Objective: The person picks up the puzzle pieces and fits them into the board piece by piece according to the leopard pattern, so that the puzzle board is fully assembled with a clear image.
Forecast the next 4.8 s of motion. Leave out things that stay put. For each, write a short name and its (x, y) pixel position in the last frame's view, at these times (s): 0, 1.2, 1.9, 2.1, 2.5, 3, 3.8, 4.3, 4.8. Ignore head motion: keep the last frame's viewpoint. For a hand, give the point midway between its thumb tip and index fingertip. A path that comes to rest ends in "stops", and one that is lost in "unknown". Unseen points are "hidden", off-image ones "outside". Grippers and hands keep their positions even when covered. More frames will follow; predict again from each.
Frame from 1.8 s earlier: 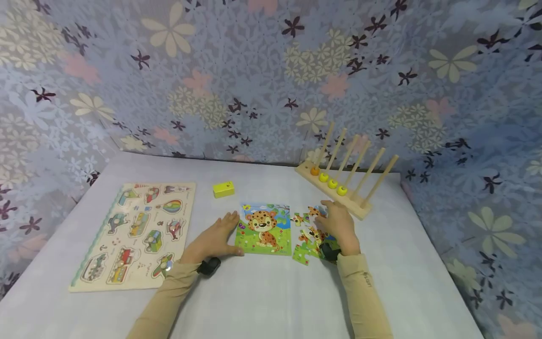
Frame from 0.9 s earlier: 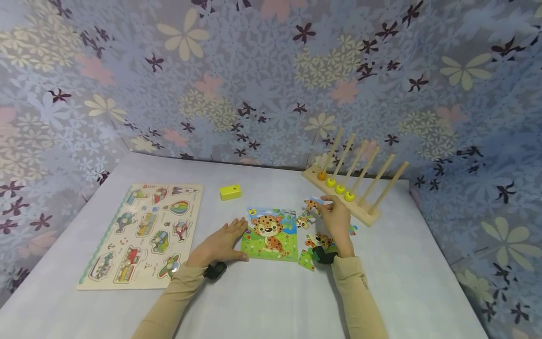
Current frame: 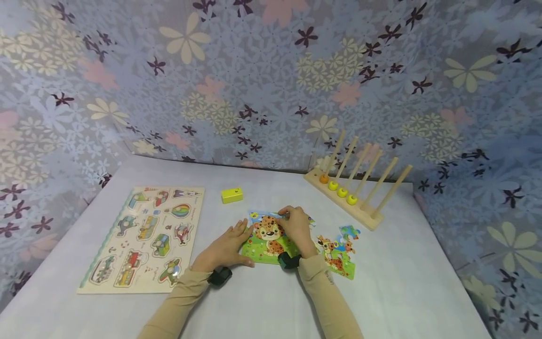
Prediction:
leopard cheek and flower puzzle piece: (311, 221) (311, 221) (305, 222) (306, 220) (304, 213) (263, 225) (257, 228) (258, 230) (256, 233)
right hand: (283, 217) (281, 221) (311, 218) (311, 220) (304, 213) (274, 224) (263, 228) (270, 219) (354, 218)

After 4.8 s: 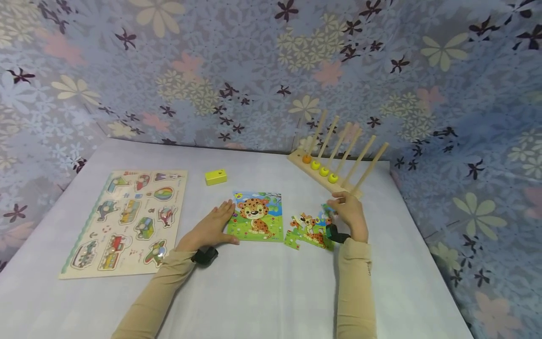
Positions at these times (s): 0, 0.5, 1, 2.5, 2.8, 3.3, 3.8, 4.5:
blue corner puzzle piece: (328, 209) (325, 208) (319, 204) (276, 202) stops
right hand: (335, 197) (330, 207) (324, 200) (284, 200) (282, 203) (276, 198) (273, 201) (316, 200)

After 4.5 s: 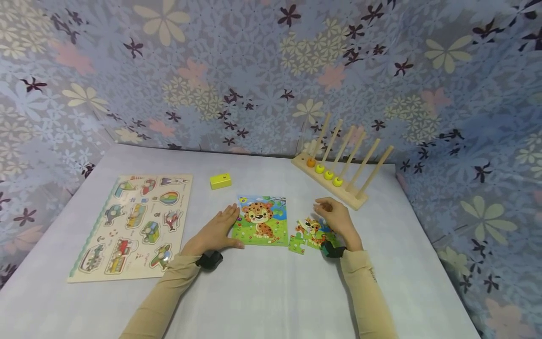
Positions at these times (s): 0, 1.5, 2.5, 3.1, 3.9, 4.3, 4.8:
leopard face puzzle piece: (308, 225) (303, 227) (294, 215) (261, 217) stops
right hand: (320, 204) (310, 222) (303, 201) (269, 210) (269, 212) (286, 202) (336, 211)

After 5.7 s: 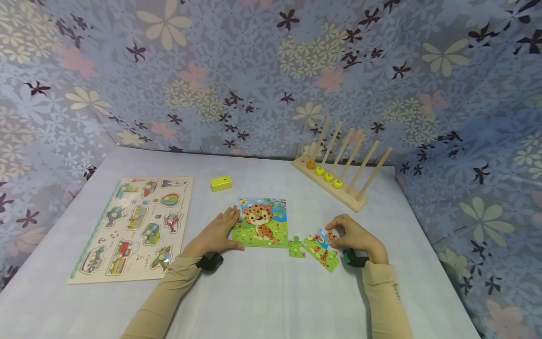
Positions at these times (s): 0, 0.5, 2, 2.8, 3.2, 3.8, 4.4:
sky and leopard ear corner puzzle piece: (331, 234) (329, 226) (315, 213) (269, 191) (265, 196) (247, 202) (247, 204)
right hand: (334, 237) (334, 227) (324, 211) (278, 191) (272, 193) (257, 198) (254, 203)

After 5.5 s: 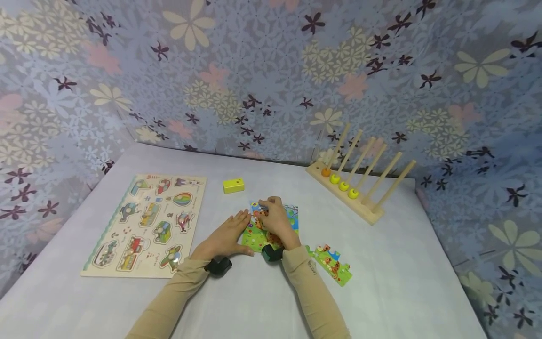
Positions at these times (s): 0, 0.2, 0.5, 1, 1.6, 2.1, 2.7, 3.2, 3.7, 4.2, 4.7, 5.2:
green and blue edge puzzle piece: (330, 252) (330, 252) (330, 252) (330, 252) (330, 252) (330, 252) (331, 252) (331, 251) (316, 231) (294, 220) (292, 224) (289, 224)
right hand: (265, 206) (265, 206) (266, 206) (265, 207) (264, 210) (264, 208) (302, 207) (338, 250) (324, 222) (303, 214) (295, 217) (292, 218)

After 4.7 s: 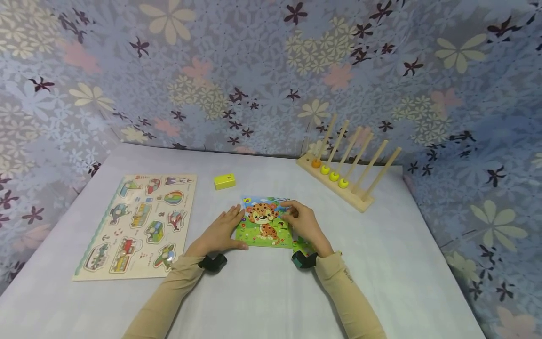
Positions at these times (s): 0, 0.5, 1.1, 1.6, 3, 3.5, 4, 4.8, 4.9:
leopard paws puzzle piece: (320, 251) (320, 251) (320, 251) (320, 251) (307, 214) (271, 223) (267, 229) stops
green corner puzzle piece with leopard tail: (334, 261) (334, 261) (334, 261) (334, 261) (320, 219) stops
right hand: (287, 210) (284, 211) (284, 212) (317, 217) (319, 214) (287, 217) (273, 228) stops

